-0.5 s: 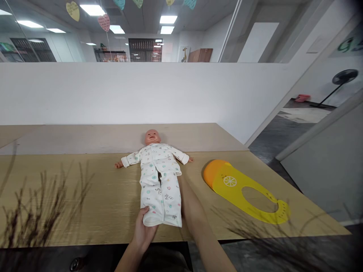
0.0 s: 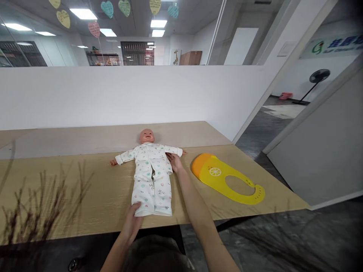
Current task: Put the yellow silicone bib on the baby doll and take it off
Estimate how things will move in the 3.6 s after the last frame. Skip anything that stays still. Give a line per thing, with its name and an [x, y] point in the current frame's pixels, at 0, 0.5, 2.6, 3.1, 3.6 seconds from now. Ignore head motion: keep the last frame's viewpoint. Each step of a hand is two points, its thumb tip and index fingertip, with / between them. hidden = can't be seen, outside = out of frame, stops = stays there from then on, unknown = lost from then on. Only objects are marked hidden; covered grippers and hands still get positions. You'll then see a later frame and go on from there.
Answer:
left hand: [142, 201]/[141, 191] [136, 213]/[128, 206] [150, 213]/[145, 219] [154, 211]/[152, 218] [146, 206]/[145, 214]
right hand: [169, 152]/[169, 151] [170, 160]/[171, 158] [171, 170]/[169, 168] [169, 173]/[168, 167] [157, 177]/[160, 170]

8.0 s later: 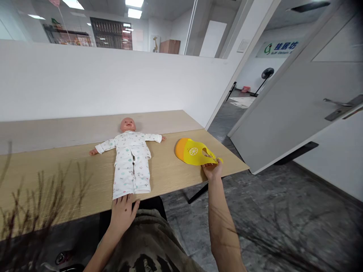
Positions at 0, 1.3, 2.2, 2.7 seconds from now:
yellow silicone bib: [195, 153] [159, 217] [129, 137] [131, 142]
left hand: [134, 200]/[134, 197] [118, 215]/[125, 207] [115, 126]/[112, 129] [121, 130]/[119, 128]
right hand: [216, 159]/[210, 157] [177, 171]/[168, 168] [144, 100]/[140, 106] [140, 117]/[138, 118]

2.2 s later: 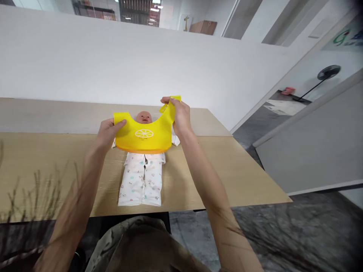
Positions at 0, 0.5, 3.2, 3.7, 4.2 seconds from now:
yellow silicone bib: [144, 136] [144, 138] [145, 150] stops
left hand: [129, 121]/[125, 124] [134, 123]/[133, 120] [138, 128]/[139, 127] [137, 132]/[132, 123] [137, 128]/[136, 125]
right hand: [169, 92]/[163, 99] [158, 111]/[155, 111] [147, 126]/[145, 126] unknown

